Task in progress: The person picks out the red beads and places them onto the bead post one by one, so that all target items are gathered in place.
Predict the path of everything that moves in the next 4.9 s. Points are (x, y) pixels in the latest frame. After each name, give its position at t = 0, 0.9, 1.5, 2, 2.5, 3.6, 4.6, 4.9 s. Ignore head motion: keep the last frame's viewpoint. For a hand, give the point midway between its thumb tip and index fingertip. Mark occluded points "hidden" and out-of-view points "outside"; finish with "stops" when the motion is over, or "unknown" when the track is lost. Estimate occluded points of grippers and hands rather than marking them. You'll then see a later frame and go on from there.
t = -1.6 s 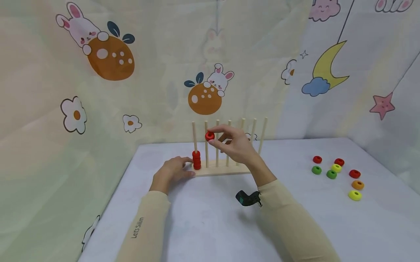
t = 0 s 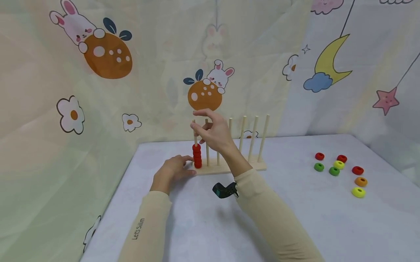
right hand: (193, 120) (225, 140) (263, 150) (285, 154) (314, 155) (352, 160) (366, 173) (368, 175)

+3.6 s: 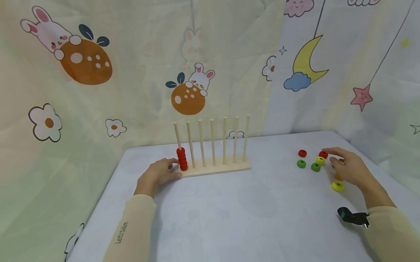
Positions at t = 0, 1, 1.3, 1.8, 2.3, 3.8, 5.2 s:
red bead: hidden (340, 167) (340, 168) (337, 157) (322, 154) (273, 146) (235, 141)
right hand: (331, 156) (344, 168) (346, 170) (337, 158) (322, 151) (271, 146) (234, 142)

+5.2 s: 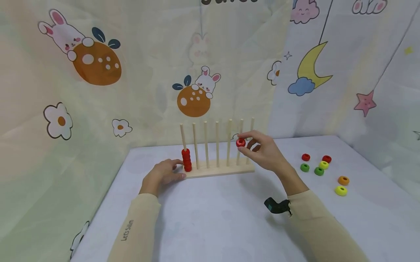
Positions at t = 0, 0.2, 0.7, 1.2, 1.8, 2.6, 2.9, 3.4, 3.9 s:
red bead: (241, 143) (235, 142) (220, 136) (207, 136) (196, 132) (185, 122) (183, 125) (185, 147) (185, 147)
right hand: (240, 144) (235, 144) (221, 138) (208, 137) (196, 133) (183, 124) (182, 124) (188, 130) (204, 144)

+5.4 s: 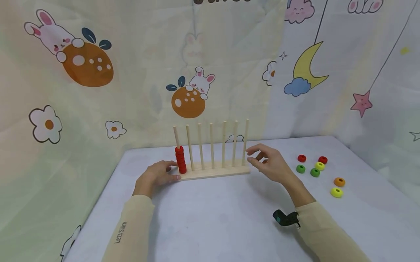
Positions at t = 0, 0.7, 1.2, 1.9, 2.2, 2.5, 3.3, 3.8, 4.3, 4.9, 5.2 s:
red bead: (302, 158) (302, 158) (302, 158) (302, 158) (302, 158) (302, 158) (286, 160) (284, 156) (278, 155) (263, 156) (255, 155)
right hand: (249, 157) (266, 156) (281, 155) (294, 154) (296, 155) (295, 153) (286, 161) (283, 158) (275, 157) (262, 158) (255, 157)

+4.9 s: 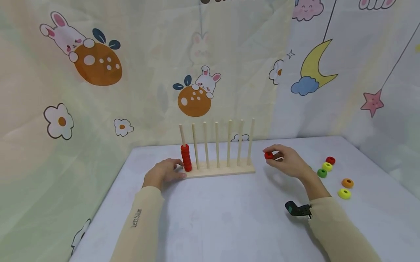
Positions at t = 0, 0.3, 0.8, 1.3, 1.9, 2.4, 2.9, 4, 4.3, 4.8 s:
red bead: (268, 155) (261, 154) (244, 153) (228, 149) (206, 145) (196, 140) (185, 129) (184, 143) stops
right hand: (268, 157) (260, 157) (244, 156) (227, 152) (204, 148) (196, 142) (185, 131) (178, 127) (177, 134) (191, 137)

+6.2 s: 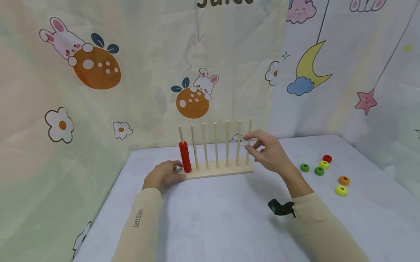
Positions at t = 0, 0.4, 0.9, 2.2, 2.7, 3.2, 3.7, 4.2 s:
right hand: (247, 145) (264, 147) (280, 145) (312, 146) (319, 149) (327, 157) (332, 164) (333, 159)

